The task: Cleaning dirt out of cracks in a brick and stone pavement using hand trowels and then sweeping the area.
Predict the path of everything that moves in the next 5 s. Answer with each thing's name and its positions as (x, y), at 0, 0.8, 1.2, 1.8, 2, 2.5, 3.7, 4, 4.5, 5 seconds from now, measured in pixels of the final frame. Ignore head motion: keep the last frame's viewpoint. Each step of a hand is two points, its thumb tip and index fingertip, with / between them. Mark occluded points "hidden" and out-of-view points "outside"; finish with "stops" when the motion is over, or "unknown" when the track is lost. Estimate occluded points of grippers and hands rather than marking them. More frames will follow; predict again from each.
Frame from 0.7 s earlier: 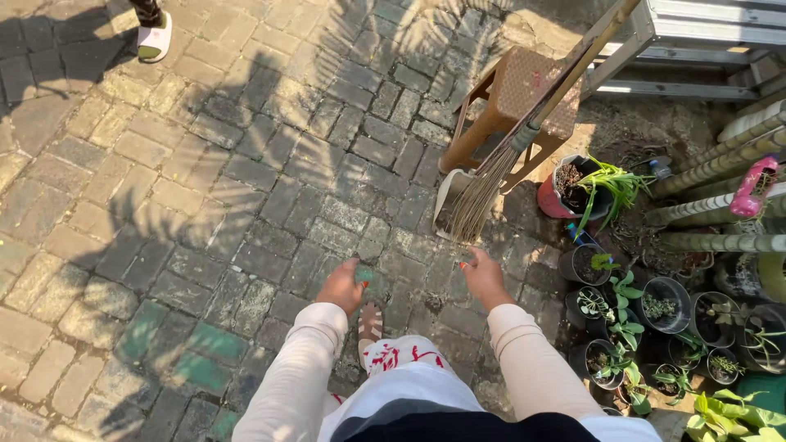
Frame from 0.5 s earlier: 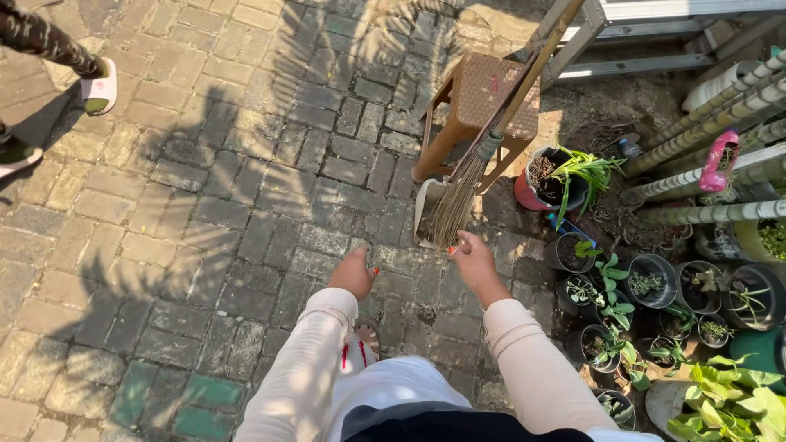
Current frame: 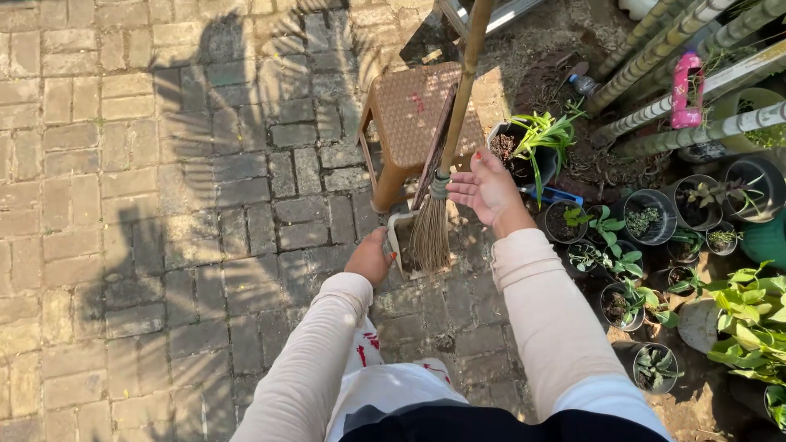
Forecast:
stick broom with wooden handle: (446, 160) (524, 263) (600, 398) outside outside outside outside outside outside outside
white long-handled dustpan: (402, 238) (440, 231) (471, 271) (547, 390) (534, 432) outside outside outside outside outside
left hand: (392, 254)/(386, 225) (458, 183)/(463, 169) (506, 223)/(505, 217) (661, 365)/(651, 352) outside/(663, 428) outside outside outside outside outside
right hand: (476, 156)/(479, 149) (553, 258)/(524, 248) outside outside outside outside outside unknown

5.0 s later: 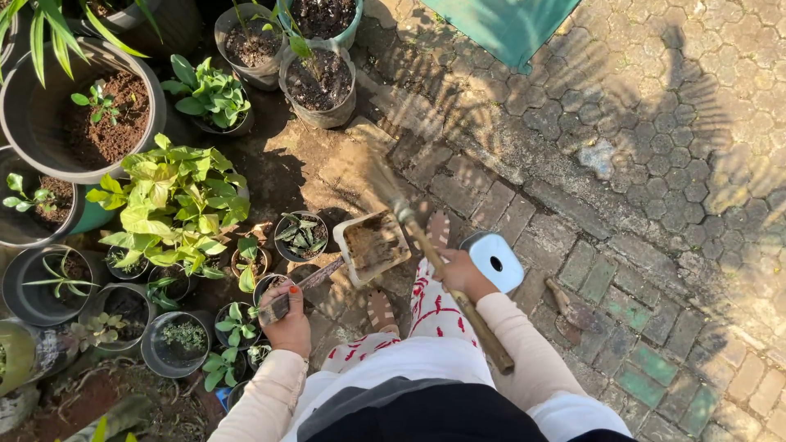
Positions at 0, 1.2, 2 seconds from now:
stick broom with wooden handle: (416, 232) (461, 160) (518, 216)
white long-handled dustpan: (367, 248) (392, 174) (395, 209)
left hand: (296, 288)/(290, 291) (309, 207)/(300, 210) (293, 236)/(314, 236)
right hand: (436, 278)/(433, 250) (459, 196)/(462, 184) (512, 257)/(520, 248)

